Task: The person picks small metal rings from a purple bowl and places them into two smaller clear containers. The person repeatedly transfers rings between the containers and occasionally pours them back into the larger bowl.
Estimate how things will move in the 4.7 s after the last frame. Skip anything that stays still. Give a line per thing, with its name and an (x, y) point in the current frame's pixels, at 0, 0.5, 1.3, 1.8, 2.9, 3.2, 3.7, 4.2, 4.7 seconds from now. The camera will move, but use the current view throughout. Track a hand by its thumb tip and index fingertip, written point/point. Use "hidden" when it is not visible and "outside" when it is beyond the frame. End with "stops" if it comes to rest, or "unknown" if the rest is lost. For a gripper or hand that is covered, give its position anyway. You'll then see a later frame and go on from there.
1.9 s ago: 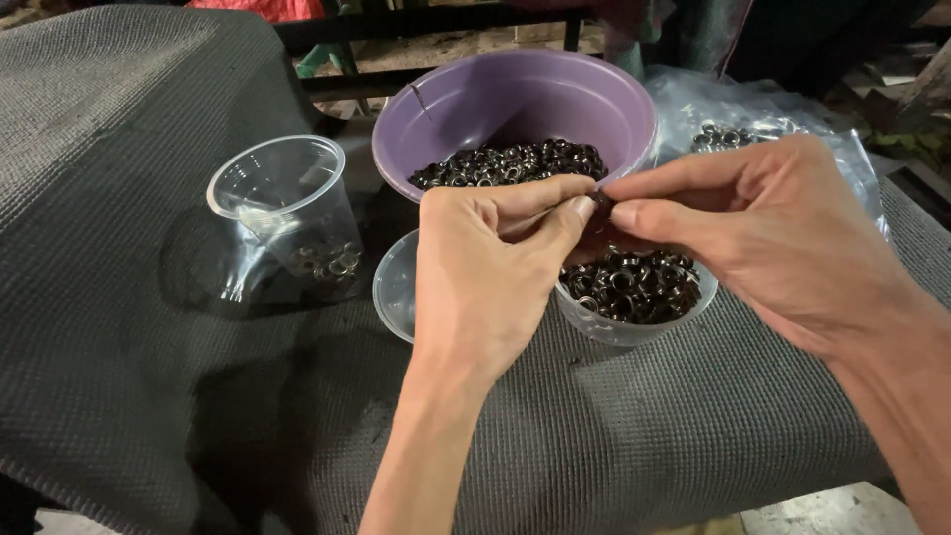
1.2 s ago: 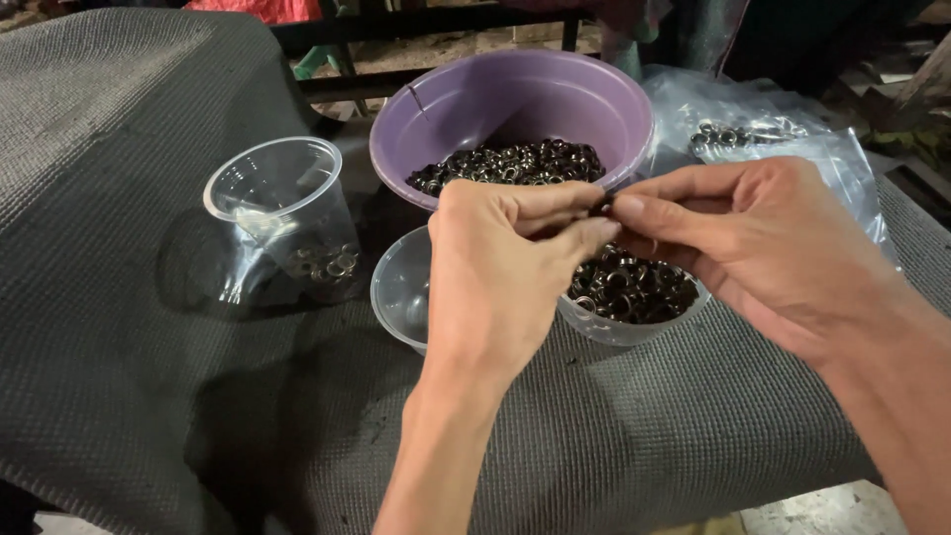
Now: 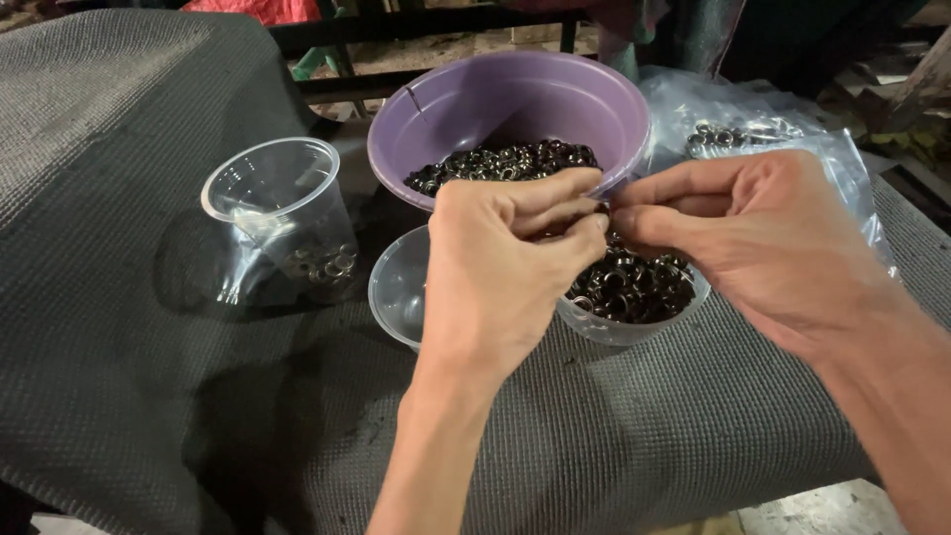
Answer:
small bunch of dark metal rings: (606, 211) (610, 212) (576, 222) (550, 241) hidden hidden hidden hidden hidden
left hand: (608, 225)/(603, 169) (592, 225)/(611, 192) (526, 237)/(523, 197) (568, 266)/(567, 190) (569, 239)/(564, 206) (549, 229)/(548, 200) (456, 287)/(463, 284) (592, 218)/(607, 246) (465, 282)/(468, 285)
right hand: (612, 227)/(606, 205) (624, 215)/(611, 200) (596, 237)/(576, 195) (563, 252)/(557, 223) (595, 228)/(587, 250) (621, 213)/(612, 225) (618, 256)/(624, 271) (592, 236)/(606, 207) (609, 263)/(613, 235)

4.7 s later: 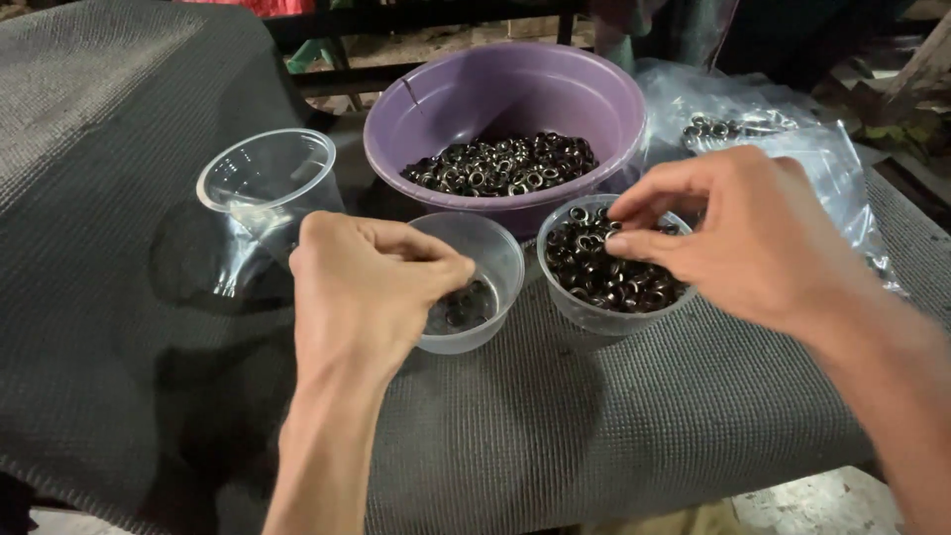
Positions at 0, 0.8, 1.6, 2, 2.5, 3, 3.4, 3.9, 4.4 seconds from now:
left hand: (464, 270)/(466, 274) (510, 213)/(523, 209) (623, 253)/(610, 200) (601, 250)/(620, 198) (612, 246)/(604, 190) (617, 244)/(596, 184) (541, 238)/(510, 170) (599, 214)/(594, 202) (584, 231)/(581, 205)
right hand: (607, 252)/(611, 225) (596, 253)/(595, 253) (630, 229)/(615, 227) (616, 237)/(614, 222) (620, 225)/(631, 222) (615, 223)/(621, 218) (618, 223)/(601, 209) (585, 256)/(595, 208) (602, 249)/(614, 192)

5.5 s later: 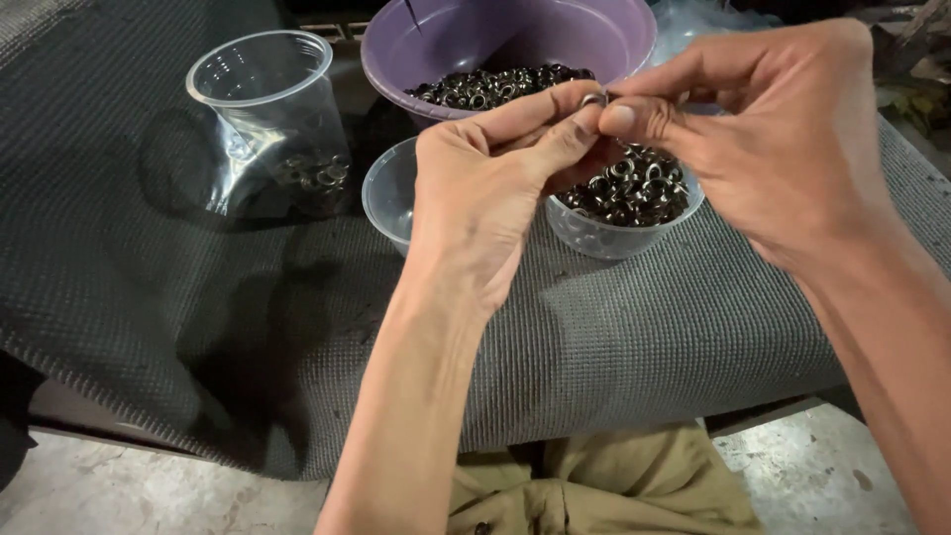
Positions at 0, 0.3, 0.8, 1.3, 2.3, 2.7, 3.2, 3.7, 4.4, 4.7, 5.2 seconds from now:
small bunch of dark metal rings: hidden hidden hidden hidden (636, 94) (639, 105) (633, 107) (611, 123) (608, 129) hidden hidden
left hand: (602, 118)/(601, 89) (587, 103)/(596, 85) (486, 213)/(477, 185) (494, 163)/(510, 164) (652, 119)/(635, 89) (603, 126)/(619, 99) (511, 128)/(512, 106) (596, 104)/(587, 82) (605, 128)/(604, 112) (452, 201)/(470, 181) (444, 215)/(447, 230)
right hand: (584, 112)/(614, 89) (596, 104)/(624, 86) (585, 127)/(595, 121) (579, 149)/(590, 153) (646, 114)/(634, 98) (648, 121)/(632, 109) (638, 117)/(629, 113) (615, 137)/(614, 104) (613, 143)/(646, 66) (627, 145)/(637, 120) (587, 150)/(599, 148)

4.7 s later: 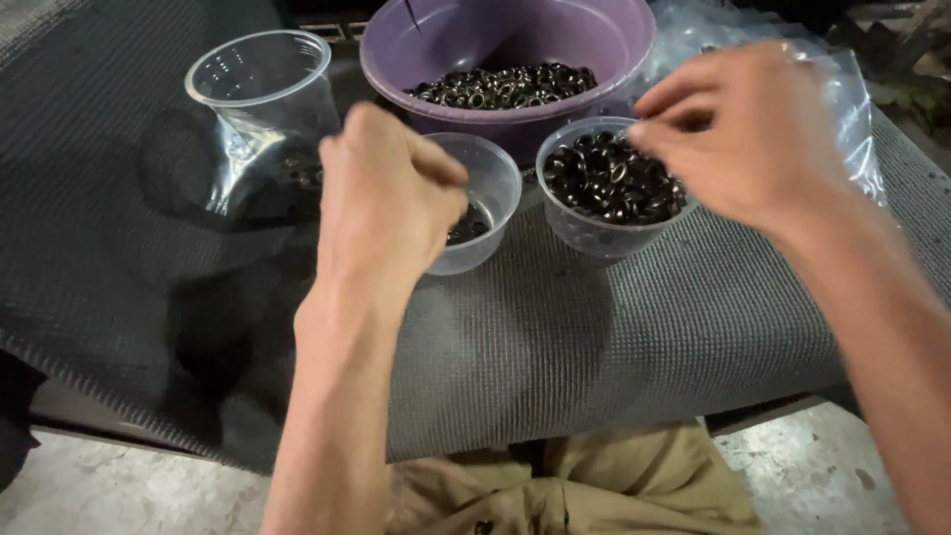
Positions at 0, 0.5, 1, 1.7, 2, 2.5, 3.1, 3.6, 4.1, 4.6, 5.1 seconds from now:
small bunch of dark metal rings: hidden hidden (634, 130) (614, 114) (608, 114) (610, 105) (589, 112) (563, 128) hidden hidden hidden
left hand: (449, 199)/(468, 179) (442, 213)/(444, 228) (452, 184)/(453, 209) (623, 123)/(613, 95) (610, 121)/(617, 94) (596, 101)/(614, 89) (569, 107)/(584, 91) (513, 154)/(480, 93) (450, 188)/(458, 188) (500, 131)/(514, 136) (643, 125)/(647, 79)
right hand: (625, 143)/(635, 118) (585, 149)/(597, 146) (623, 122)/(620, 109) (640, 128)/(620, 91) (623, 127)/(615, 98) (629, 111)/(618, 91) (601, 118)/(600, 99) (573, 123)/(583, 103) (599, 214)/(590, 177) (596, 190)/(589, 177) (651, 84)/(638, 76)

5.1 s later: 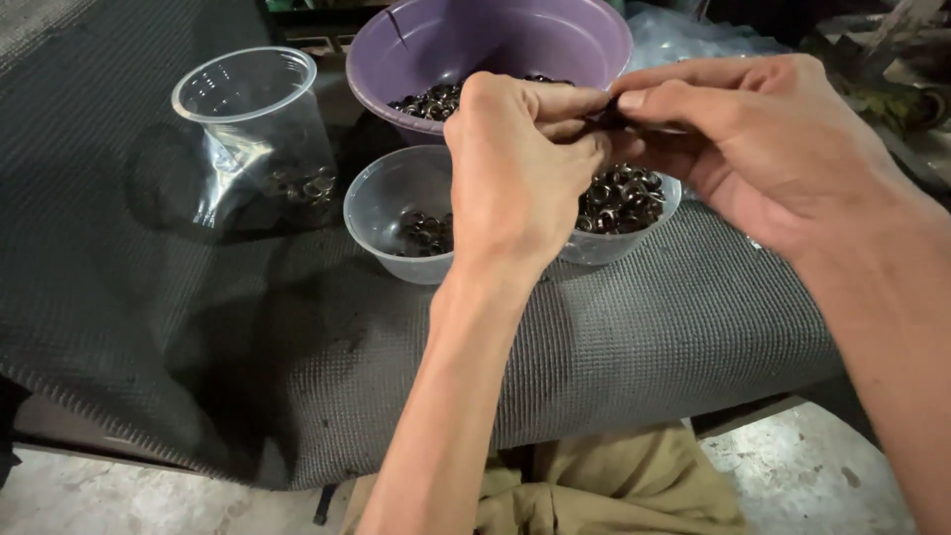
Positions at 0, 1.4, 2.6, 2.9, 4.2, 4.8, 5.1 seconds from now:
left hand: (614, 141)/(618, 98) (587, 129)/(600, 98) (592, 119)/(587, 93) (478, 203)/(450, 166) (463, 149)/(472, 173) (639, 95)/(618, 68) (610, 100)/(613, 74)
right hand: (622, 102)/(610, 95) (629, 113)/(622, 97) (634, 102)/(635, 100) (609, 115)/(611, 104) (586, 174)/(592, 159) (634, 87)/(607, 86) (633, 90)/(601, 88)

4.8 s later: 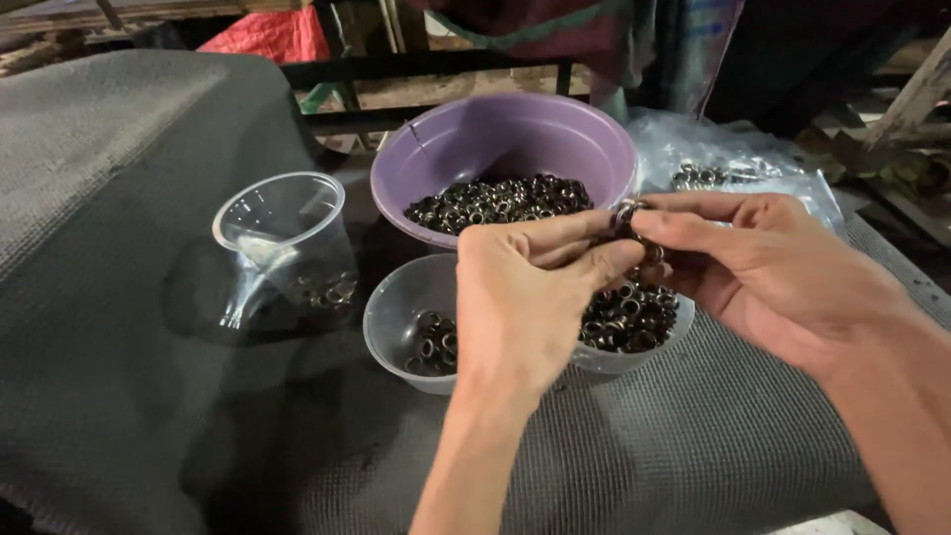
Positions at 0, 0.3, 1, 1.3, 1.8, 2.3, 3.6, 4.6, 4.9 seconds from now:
small bunch of dark metal rings: (633, 224) (633, 228) (656, 231) (653, 242) (639, 233) (638, 229) hidden hidden hidden
left hand: (646, 248)/(624, 212) (618, 248)/(620, 216) (619, 250)/(624, 225) (644, 241)/(639, 222) (647, 256)/(631, 232) (625, 251)/(626, 235) (566, 271)/(577, 244) (607, 251)/(612, 234) (587, 296)/(591, 255)
right hand: (640, 224)/(615, 217) (640, 226)/(609, 219) (666, 239)/(644, 239) (655, 247)/(629, 236) (648, 221)/(639, 210) (648, 237)/(640, 226) (639, 322)/(636, 299) (619, 248)/(602, 234) (650, 344)/(645, 315)

